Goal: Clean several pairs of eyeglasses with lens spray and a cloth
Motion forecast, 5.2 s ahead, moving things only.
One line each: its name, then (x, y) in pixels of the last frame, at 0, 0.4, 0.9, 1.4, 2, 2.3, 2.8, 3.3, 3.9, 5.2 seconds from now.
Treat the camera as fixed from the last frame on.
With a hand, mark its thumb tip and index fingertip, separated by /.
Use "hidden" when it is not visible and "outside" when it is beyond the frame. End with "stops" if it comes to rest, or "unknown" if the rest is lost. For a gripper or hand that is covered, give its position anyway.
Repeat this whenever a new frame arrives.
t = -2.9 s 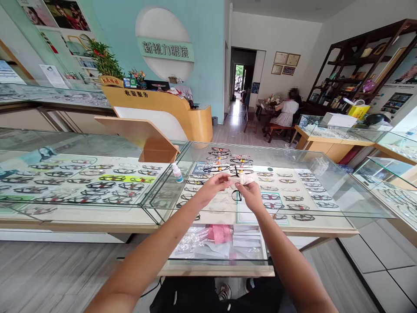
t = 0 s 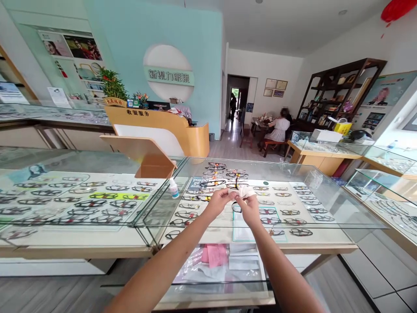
black-framed eyeglasses: (237, 196) (228, 194) (229, 199) (226, 205) (230, 204) (230, 204) (230, 204) (233, 204) (235, 200) (237, 191)
beige cleaning cloth: (245, 191) (225, 193) (226, 194) (231, 196) (229, 193) (230, 195) (233, 196) (232, 193) (226, 195) (237, 204)
left hand: (238, 194)/(236, 197) (227, 189)/(224, 197) (227, 191)/(229, 192) (228, 191)/(228, 197) (230, 196)/(230, 191) (226, 189)/(228, 192) (229, 192)/(229, 195) (230, 196)/(229, 192) (223, 185)/(227, 189) (239, 200)/(240, 201)
right hand: (235, 194)/(237, 198) (235, 196)/(236, 204) (231, 200)/(229, 201) (224, 208)/(225, 208) (228, 202)/(226, 203) (228, 202)/(226, 206) (227, 202)/(225, 206) (230, 200)/(227, 206) (235, 196)/(234, 203) (239, 192)/(237, 197)

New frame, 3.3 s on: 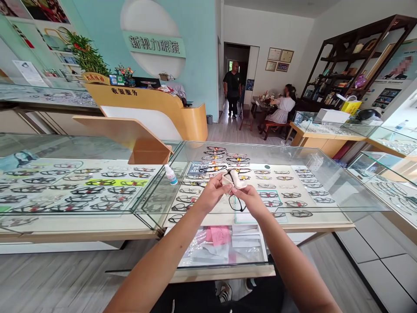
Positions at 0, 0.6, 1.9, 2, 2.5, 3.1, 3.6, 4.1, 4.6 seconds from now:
black-framed eyeglasses: (235, 192) (236, 189) (239, 179) (239, 178) (239, 183) (240, 183) (240, 184) stops
beige cleaning cloth: (233, 181) (227, 183) (239, 191) (239, 191) (240, 194) (241, 193) (240, 195) stops
left hand: (232, 184)/(230, 180) (223, 173)/(227, 176) (241, 189)/(241, 188) (242, 190)/(242, 187) (242, 191)/(244, 187) (243, 192)/(243, 182) (241, 192)/(243, 183) (239, 191)/(243, 184) (238, 188)/(241, 185)
right hand: (232, 189)/(229, 194) (237, 185)/(235, 191) (241, 180)/(238, 184) (241, 179)/(238, 184) (242, 179)/(238, 183) (243, 178)/(239, 181) (243, 179)/(240, 182) (243, 180)/(239, 182) (242, 183)/(241, 188)

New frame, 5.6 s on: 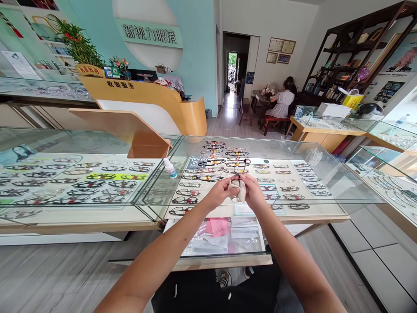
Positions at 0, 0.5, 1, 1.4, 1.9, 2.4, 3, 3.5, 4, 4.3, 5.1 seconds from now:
black-framed eyeglasses: (238, 179) (237, 178) (238, 178) (239, 180) (239, 179) (236, 180) (236, 181) (247, 177) (247, 178) (241, 183) (235, 204)
beige cleaning cloth: (238, 191) (236, 191) (237, 191) (240, 192) (237, 193) (236, 191) (238, 194) (235, 188) (194, 188) (160, 190) (147, 234)
left hand: (239, 187)/(242, 181) (238, 186)/(240, 181) (237, 184)/(240, 180) (239, 189)/(242, 180) (239, 186)/(242, 183) (238, 185)/(240, 180) (237, 180)/(238, 188) (234, 178)/(233, 182) (187, 171)/(189, 170) (154, 176)/(156, 175) (220, 217)/(221, 177)
right hand: (241, 176)/(239, 179) (240, 176)/(239, 180) (240, 176)/(238, 181) (242, 176)/(240, 180) (241, 178)/(242, 184) (240, 176)/(238, 181) (239, 177)/(237, 181) (251, 172)/(246, 174) (252, 173)/(248, 176) (244, 178)/(243, 181) (237, 203)/(238, 207)

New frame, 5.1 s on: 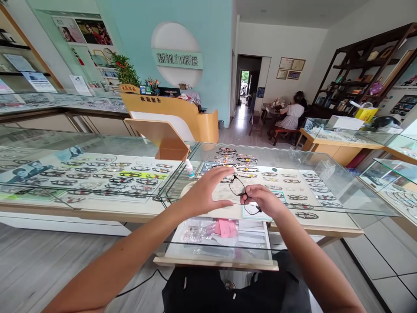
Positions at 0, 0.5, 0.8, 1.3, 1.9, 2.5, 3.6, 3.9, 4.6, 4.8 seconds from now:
black-framed eyeglasses: (244, 195) (250, 181) (268, 135) hidden (322, 5) (310, 55) (267, 94) (270, 92) (264, 98) (264, 99)
left hand: (233, 202)/(235, 171) (244, 188)/(238, 167) (258, 150)/(242, 114) unknown
right hand: (246, 193)/(247, 198) (258, 192)/(254, 177) (276, 160)/(293, 126) unknown

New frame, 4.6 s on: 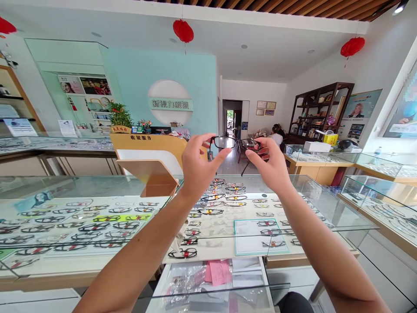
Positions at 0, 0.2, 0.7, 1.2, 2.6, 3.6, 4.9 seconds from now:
black-framed eyeglasses: (236, 143) (236, 144) (237, 144) (236, 147) (228, 195) (228, 201) (227, 198)
left hand: (229, 149)/(217, 137) (230, 149)/(218, 136) (228, 149)/(217, 137) (227, 154)/(214, 137) (223, 202)/(217, 190) (230, 207)/(227, 196) (229, 204)/(227, 206)
right hand: (248, 151)/(254, 142) (248, 152)/(253, 143) (248, 152)/(256, 138) (248, 156)/(254, 138) (245, 193)/(240, 191) (235, 204)/(235, 206) (229, 207)/(226, 205)

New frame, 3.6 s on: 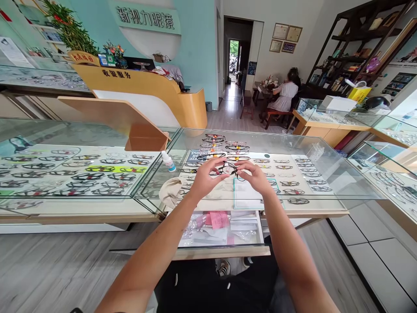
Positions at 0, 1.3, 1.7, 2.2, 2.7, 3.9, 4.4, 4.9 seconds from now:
black-framed eyeglasses: (227, 168) (226, 162) (240, 164) (240, 170) (236, 172) stops
thin-framed eyeglasses with tag: (237, 148) (237, 148) (237, 148) (237, 148) (237, 148) (240, 151) (226, 156) (223, 146)
left hand: (230, 175)/(227, 160) (228, 169)/(226, 171) (232, 166)/(231, 166) (237, 170)/(237, 171) (237, 165)/(238, 165) (238, 157)/(237, 157) (225, 158)/(223, 158) (220, 147)/(220, 150)
right hand: (237, 171)/(236, 172) (229, 173)/(225, 170) (259, 162)/(253, 168) (264, 160)/(257, 171) (262, 161)/(254, 171) (154, 281)/(166, 270) unknown

